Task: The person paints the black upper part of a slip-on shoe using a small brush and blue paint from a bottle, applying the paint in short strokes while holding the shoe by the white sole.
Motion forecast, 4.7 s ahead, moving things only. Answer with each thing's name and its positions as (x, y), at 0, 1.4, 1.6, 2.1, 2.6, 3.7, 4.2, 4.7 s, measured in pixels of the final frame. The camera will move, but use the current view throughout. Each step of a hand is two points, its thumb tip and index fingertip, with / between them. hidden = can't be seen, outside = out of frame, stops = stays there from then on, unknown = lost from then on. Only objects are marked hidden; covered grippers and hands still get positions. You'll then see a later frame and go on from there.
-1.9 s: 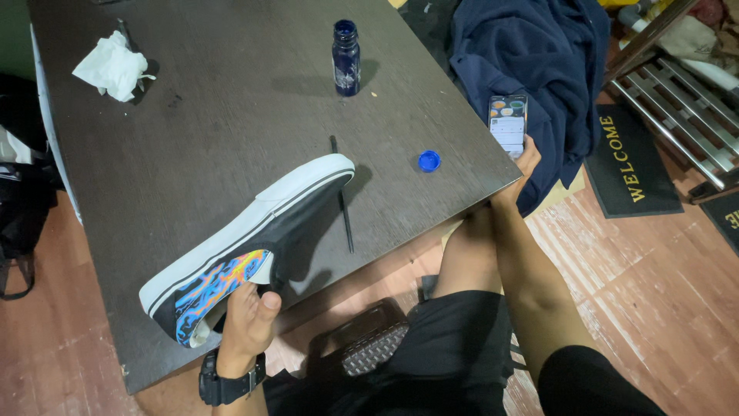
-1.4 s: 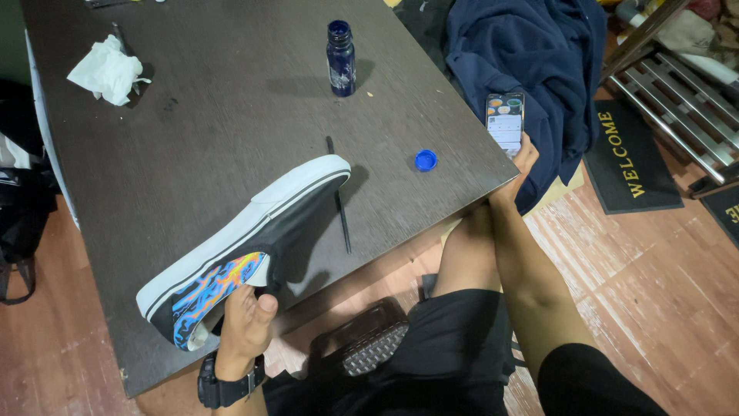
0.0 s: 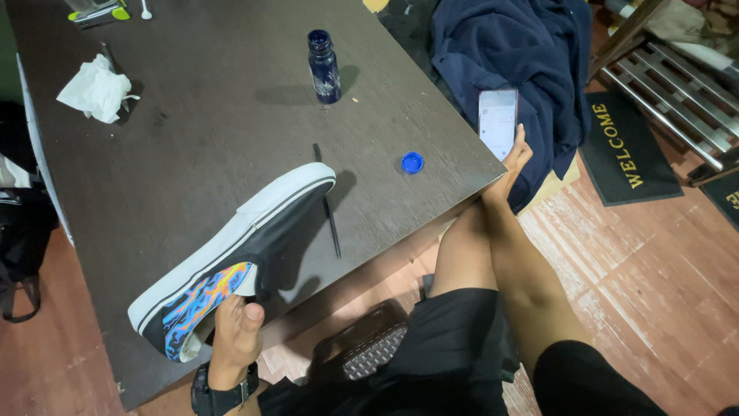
black slip-on shoe with flame pattern: (233, 259) (236, 256) (236, 257) (237, 256) (238, 256) (223, 262) (227, 255) (210, 267)
smartphone: (498, 122) (504, 123) (502, 122) (486, 120) (438, 131) stops
thin black paintbrush: (328, 205) (328, 205) (328, 205) (328, 205) (328, 205) (363, 260) (364, 267) (351, 276)
left hand: (256, 304)/(266, 264) (243, 308)/(257, 255) (244, 309)/(255, 252) (251, 308)/(265, 266) (249, 276)/(275, 291) (235, 288)/(249, 244) (234, 288)/(251, 248) (217, 299)/(234, 243)
right hand: (487, 146)/(525, 125) (521, 140)/(528, 127) (492, 148)/(529, 128) (483, 146)/(514, 118) (497, 141)/(514, 139) (354, 288)/(335, 276) (399, 229)/(343, 248) (390, 253)/(327, 275)

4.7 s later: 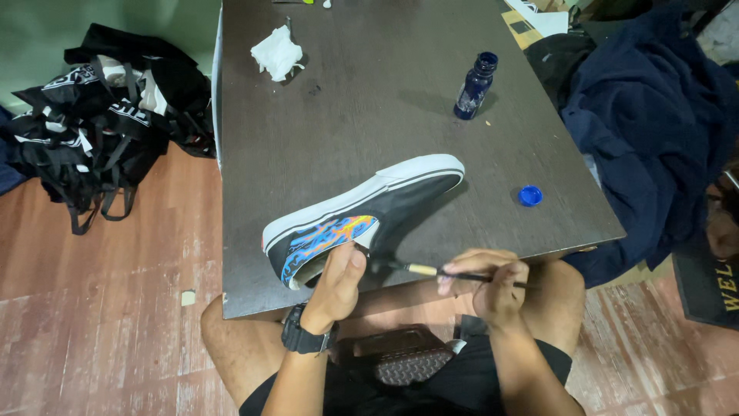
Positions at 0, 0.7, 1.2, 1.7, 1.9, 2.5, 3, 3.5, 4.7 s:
black slip-on shoe with flame pattern: (357, 217) (357, 217) (356, 216) (359, 217) (358, 218) (359, 218) (357, 218) (359, 220) (371, 239)
thin black paintbrush: (455, 274) (491, 243) (499, 253) (461, 272) (474, 260) (464, 271) (465, 273) (463, 276) (522, 282)
left hand: (362, 245)/(375, 206) (363, 251)/(373, 210) (362, 252)/(373, 209) (360, 250)/(373, 207) (362, 251)/(375, 207) (362, 252)/(373, 209) (361, 254)/(373, 210) (361, 253)/(375, 210) (420, 307)/(408, 244)
right hand: (527, 261)/(444, 263) (502, 245)/(487, 241) (482, 238)/(480, 234) (435, 258)/(432, 257) (447, 247)/(441, 243) (443, 252)/(434, 248) (447, 252)/(436, 248) (447, 255)/(437, 252) (476, 252)/(465, 248)

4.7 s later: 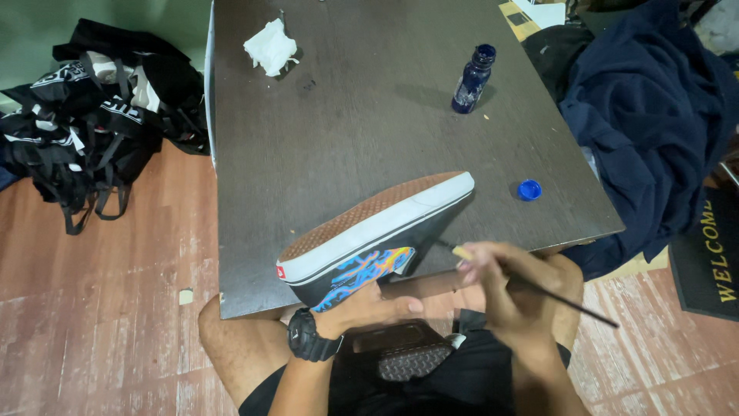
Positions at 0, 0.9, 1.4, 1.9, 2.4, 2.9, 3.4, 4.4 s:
thin black paintbrush: (523, 281) (517, 261) (537, 269) (509, 272) (533, 263) (517, 275) (498, 278) (517, 258)
right hand: (477, 252)/(465, 247) (487, 238)/(471, 237) (500, 243)/(484, 248) (478, 253)/(465, 248) (509, 237)/(487, 247) (493, 254)/(474, 265) (480, 275)/(465, 266) (500, 241)/(484, 236)

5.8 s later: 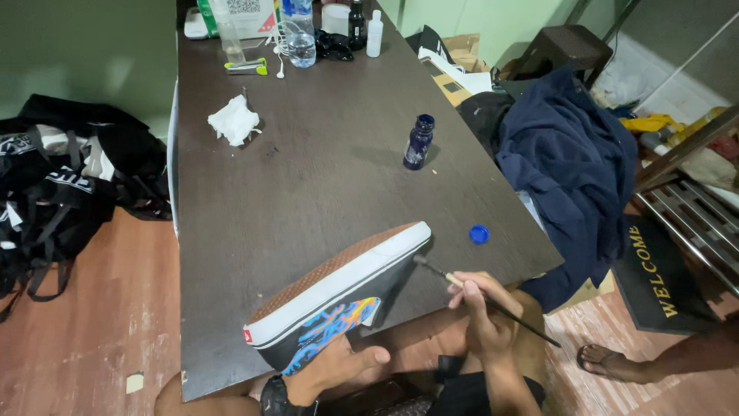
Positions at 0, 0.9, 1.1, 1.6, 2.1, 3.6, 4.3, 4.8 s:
thin black paintbrush: (487, 302) (464, 313) (493, 297) (464, 319) (465, 313) (443, 335) (484, 311) (483, 312)
left hand: (386, 356)/(369, 301) (397, 352)/(382, 304) (393, 351)/(374, 306) (388, 350)/(370, 304) (387, 350)/(371, 302) (386, 360)/(369, 310) (382, 353)/(352, 299) (379, 352)/(351, 296)
right hand: (468, 287)/(452, 287) (444, 301)/(429, 303) (466, 284)/(450, 279) (447, 308)/(431, 302) (442, 306)/(427, 302) (436, 327)/(416, 317) (462, 294)/(448, 309) (458, 294)/(437, 297)

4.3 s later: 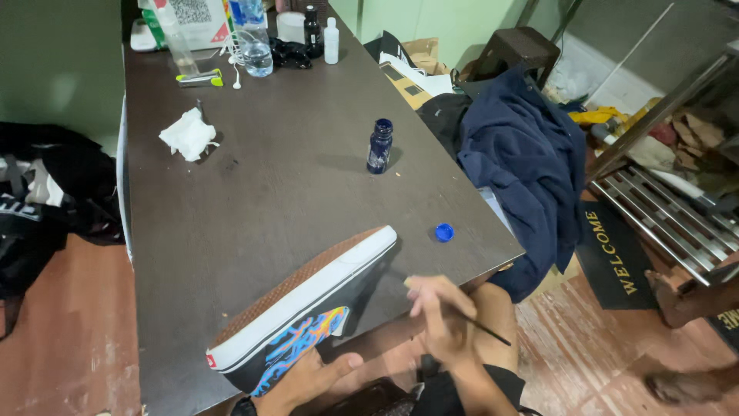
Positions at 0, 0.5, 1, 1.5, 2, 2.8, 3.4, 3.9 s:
thin black paintbrush: (450, 307) (449, 308) (448, 308) (446, 305) (456, 297) (429, 318) (453, 292) (462, 284)
left hand: (357, 358)/(324, 307) (354, 358)/(323, 304) (353, 358)/(329, 308) (349, 366)/(326, 308) (344, 373)/(315, 306) (343, 368)/(312, 304) (339, 369)/(314, 309) (333, 368)/(321, 347)
right hand: (428, 292)/(417, 309) (424, 293)/(405, 297) (426, 292)/(408, 287) (424, 289)/(405, 285) (435, 282)/(417, 296) (416, 309)/(393, 306) (432, 278)/(413, 275) (455, 269)/(429, 271)

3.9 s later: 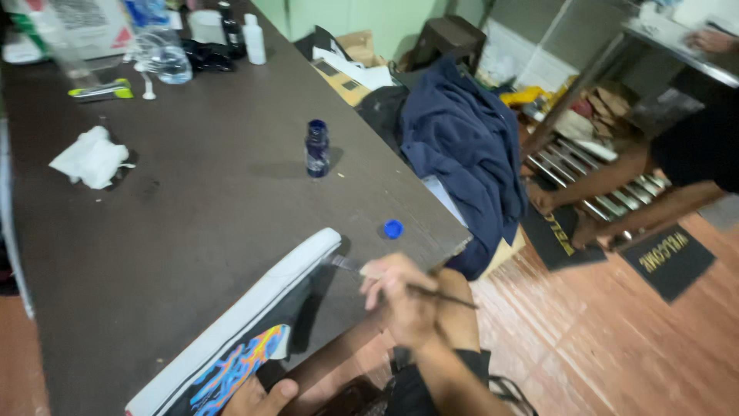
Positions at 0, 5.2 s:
right hand: (399, 271)/(375, 276) (350, 272)/(335, 282)

